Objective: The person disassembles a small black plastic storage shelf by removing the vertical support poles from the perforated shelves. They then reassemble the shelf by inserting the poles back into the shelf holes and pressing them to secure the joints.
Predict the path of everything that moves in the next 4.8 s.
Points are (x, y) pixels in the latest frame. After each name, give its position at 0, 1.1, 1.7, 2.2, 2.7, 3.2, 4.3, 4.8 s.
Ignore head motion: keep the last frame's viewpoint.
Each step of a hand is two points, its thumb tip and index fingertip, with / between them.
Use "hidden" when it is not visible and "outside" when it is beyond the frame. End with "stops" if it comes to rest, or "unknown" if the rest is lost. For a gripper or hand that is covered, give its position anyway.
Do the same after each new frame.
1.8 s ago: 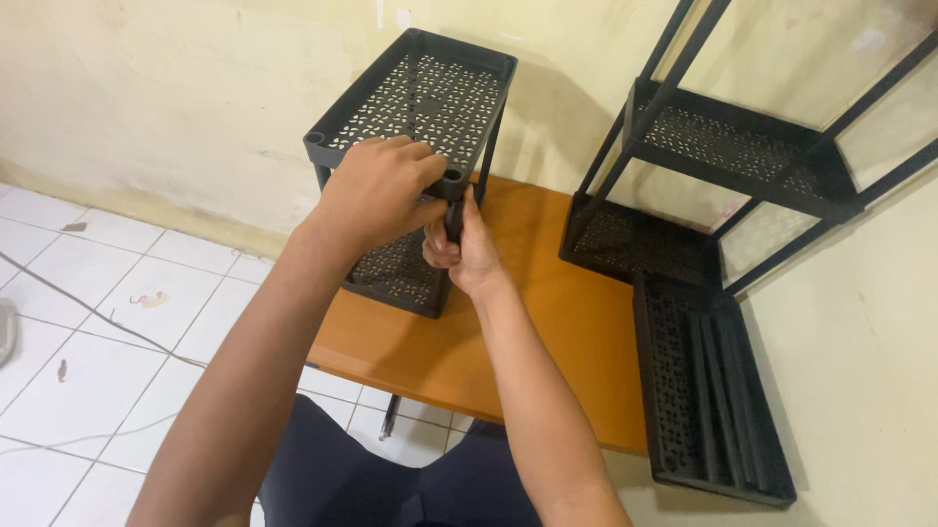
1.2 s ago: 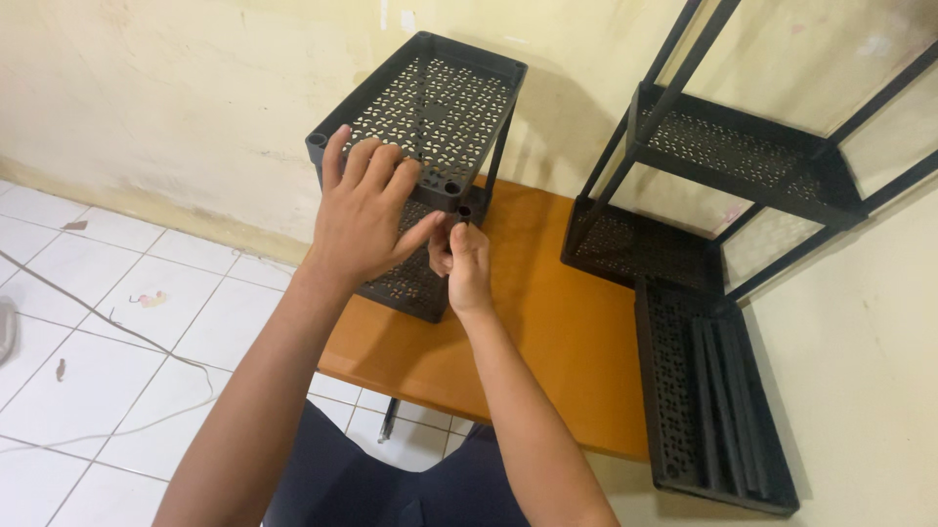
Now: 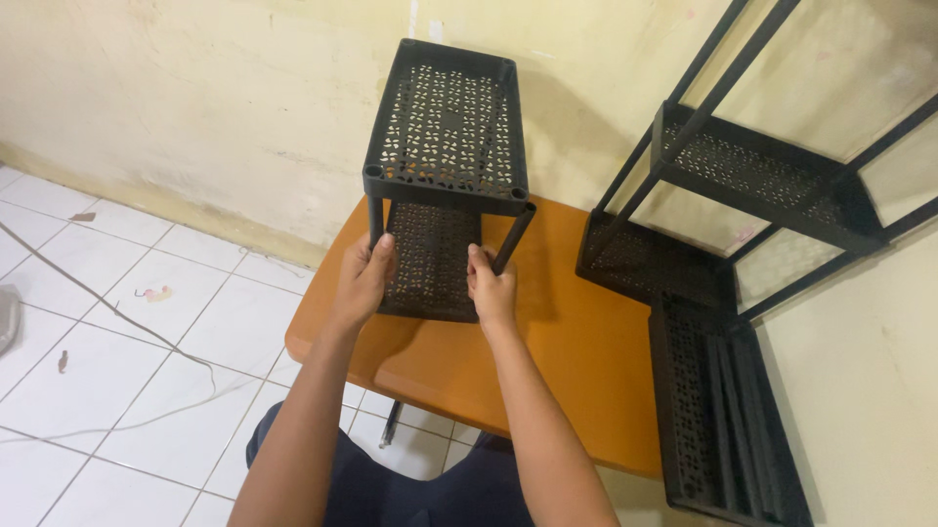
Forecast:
black shelf base with four poles: (432, 258) (423, 243) (414, 240) (411, 240) (421, 238) (426, 254) (432, 260) (436, 261)
left hand: (388, 239)/(387, 260) (477, 272)/(477, 289) (488, 268)/(495, 264) (483, 269)/(492, 269) (473, 278)/(459, 267) (476, 257)/(502, 199) (482, 234)/(504, 209) (480, 230)/(499, 208)
right hand: (472, 246)/(475, 271) (516, 216)/(514, 233) (494, 252)/(484, 229) (523, 230)/(480, 229) (518, 230)/(482, 234) (520, 223)/(481, 237) (521, 221)/(485, 240) (521, 220)/(486, 243)

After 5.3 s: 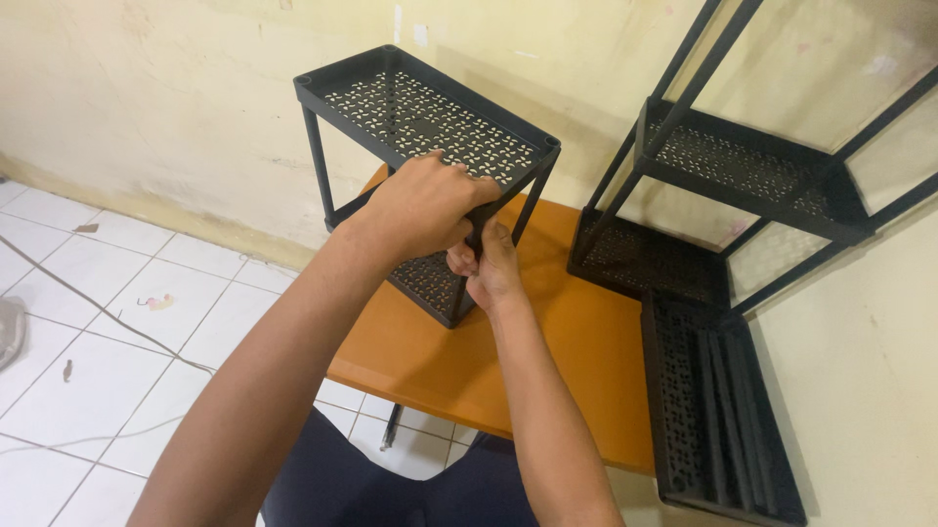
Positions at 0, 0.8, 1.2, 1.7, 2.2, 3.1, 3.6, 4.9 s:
left hand: (455, 221)/(472, 203) (454, 221)/(467, 205) (453, 231)/(471, 193) (481, 210)/(483, 195) (479, 207)/(482, 187) (476, 217)/(496, 177) (319, 189)/(296, 158) (335, 267)/(331, 257)
right hand: (497, 212)/(467, 241) (494, 212)/(465, 233) (462, 223)/(467, 212) (466, 212)/(476, 206) (466, 215)/(473, 196) (470, 226)/(476, 211) (456, 265)/(465, 252) (501, 269)/(506, 257)

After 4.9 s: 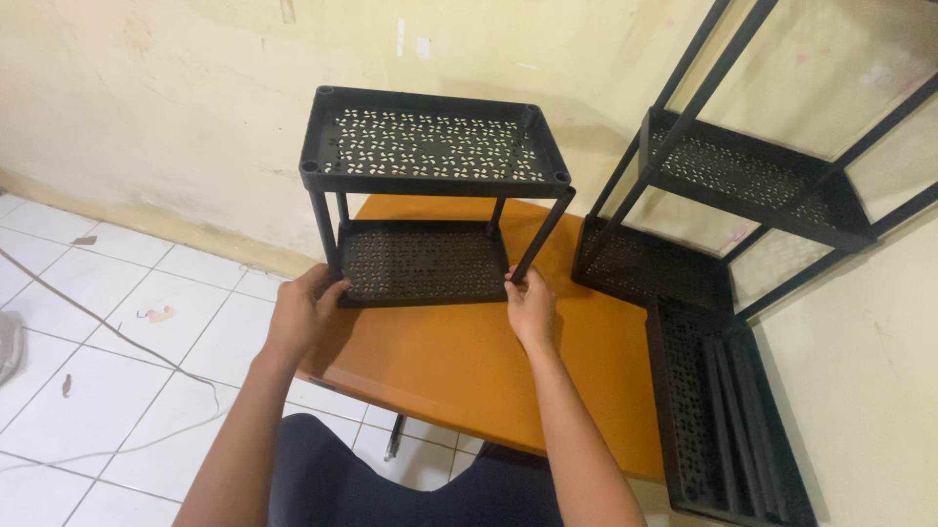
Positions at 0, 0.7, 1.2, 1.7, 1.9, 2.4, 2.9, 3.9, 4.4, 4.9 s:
black perforated shelf tray: (435, 143) (445, 152) (451, 150) (456, 151) (459, 150) (467, 146) (458, 138) stops
black shelf base with four poles: (422, 262) (428, 265) (426, 263) (433, 268) (434, 266) (443, 288) (437, 287) stops
left hand: (344, 283)/(339, 272) (406, 317)/(387, 318) (453, 319)/(434, 320) (472, 322)/(454, 316) (475, 324)/(464, 312) (455, 253)/(471, 210) (467, 248)/(501, 185) (463, 240)/(487, 189) (469, 236)/(494, 186) (463, 231)/(494, 184)
right hand: (508, 281)/(512, 270) (504, 258)/(518, 222) (488, 254)/(486, 237) (495, 262)/(462, 259) (504, 256)/(462, 255) (488, 249)/(455, 249) (498, 238)/(465, 253) (501, 223)/(462, 238) (500, 220)/(466, 251) (503, 222)/(472, 252)

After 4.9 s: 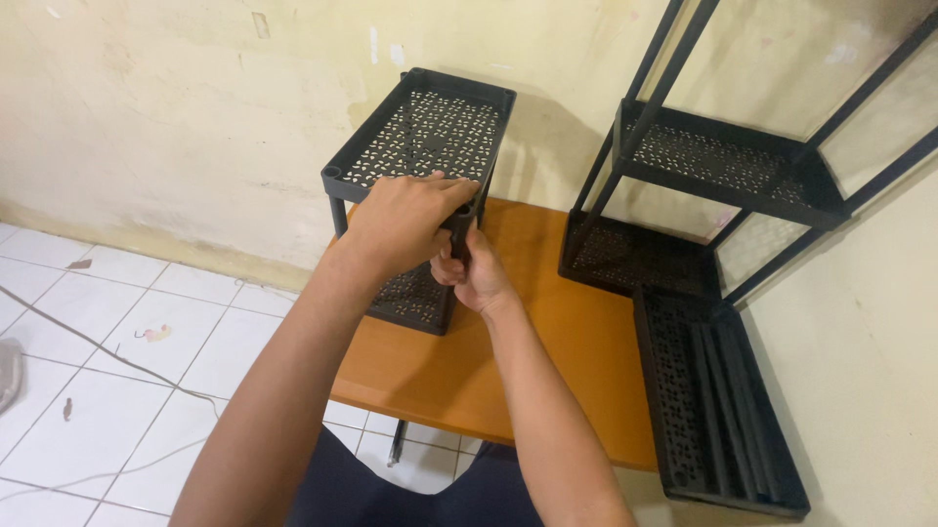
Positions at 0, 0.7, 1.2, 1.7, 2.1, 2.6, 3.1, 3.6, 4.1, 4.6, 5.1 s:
left hand: (440, 233)/(467, 185) (438, 236)/(466, 185) (444, 264)/(464, 186) (439, 232)/(466, 184) (441, 233)/(463, 190) (435, 241)/(448, 197) (432, 234)/(454, 192) (431, 229)/(450, 196) (429, 230)/(444, 194) (440, 248)/(426, 217) (441, 243)/(416, 225)
right hand: (481, 222)/(452, 254) (481, 219)/(454, 253) (479, 216)/(449, 252) (473, 232)/(447, 250) (453, 238)/(454, 217) (440, 236)/(448, 232) (434, 229)/(445, 204) (431, 223)/(444, 200) (481, 222)/(443, 222) (468, 221)/(439, 250) (464, 224)/(437, 253)

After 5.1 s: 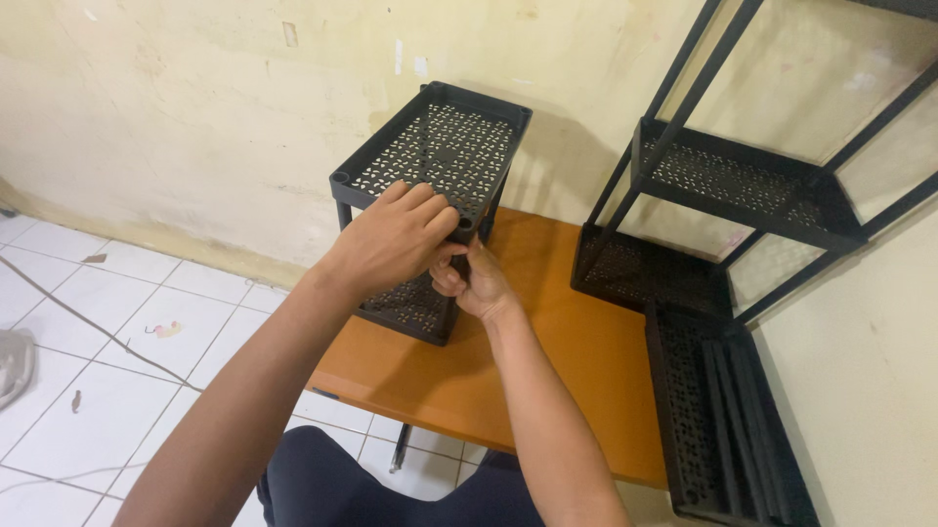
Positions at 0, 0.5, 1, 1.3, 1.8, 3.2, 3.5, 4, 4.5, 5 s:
black shelf base with four poles: (415, 296) (411, 293) (412, 294) (414, 295) (414, 274) (425, 273) (423, 273) (421, 270) (420, 265) (416, 264)
left hand: (459, 252)/(436, 233) (458, 239)/(440, 218) (457, 240)/(439, 220) (452, 239)/(438, 225) (348, 230)/(319, 196) (406, 274)/(396, 296) (439, 290)/(425, 311) (474, 298)/(459, 320) (485, 291)/(480, 308) (488, 291)/(494, 290)
right hand: (482, 234)/(454, 261) (476, 221)/(450, 268) (486, 228)/(458, 276) (488, 238)/(459, 276) (449, 274)/(441, 287) (484, 251)/(492, 268) (499, 240)/(506, 256) (513, 224)/(520, 246) (511, 229)/(531, 220) (464, 261)/(462, 240)

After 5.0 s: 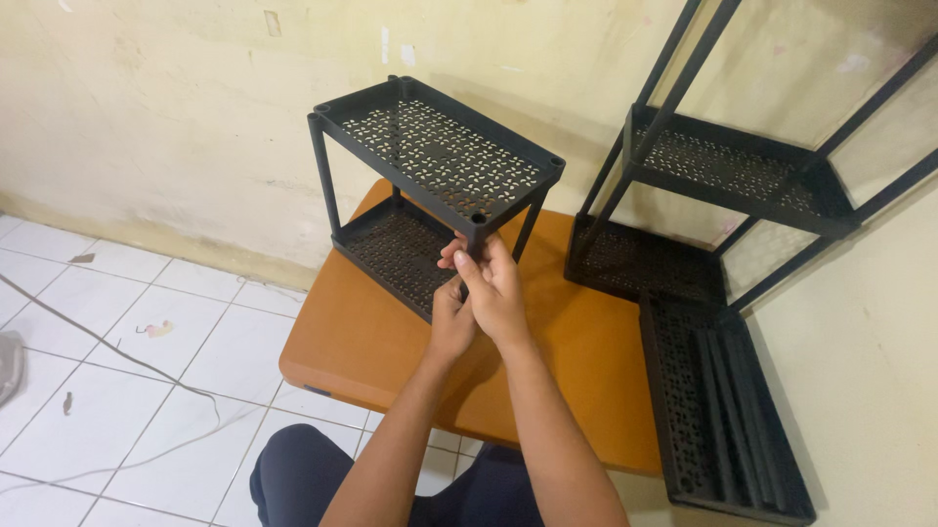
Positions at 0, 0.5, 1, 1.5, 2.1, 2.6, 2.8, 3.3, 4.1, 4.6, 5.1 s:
black perforated shelf tray: (435, 149) (435, 149) (437, 150) (433, 154) (434, 155) (434, 153) (433, 153) (433, 154) (431, 143) (431, 118) (416, 116)
black shelf base with four poles: (410, 259) (411, 255) (430, 276) (427, 279) (428, 281) (429, 281) (428, 282) (428, 283) (427, 283) (424, 276) (425, 275)
left hand: (485, 285)/(491, 283) (469, 303)/(475, 278) (465, 248)/(493, 190) (470, 273)/(493, 212) (471, 246)/(486, 215) (467, 278)/(484, 215) (466, 277)/(484, 213) (464, 279)/(483, 212) (466, 266)/(486, 207) (469, 196)/(480, 183) (460, 227)/(462, 200)
right hand: (459, 255)/(457, 233) (460, 247)/(459, 239) (513, 241)/(472, 242) (501, 234)/(468, 251) (502, 231)/(467, 257) (500, 232)/(467, 258) (500, 231)/(468, 259) (501, 231)/(466, 259) (495, 228)/(463, 256) (503, 222)/(466, 259) (515, 216)/(474, 206)

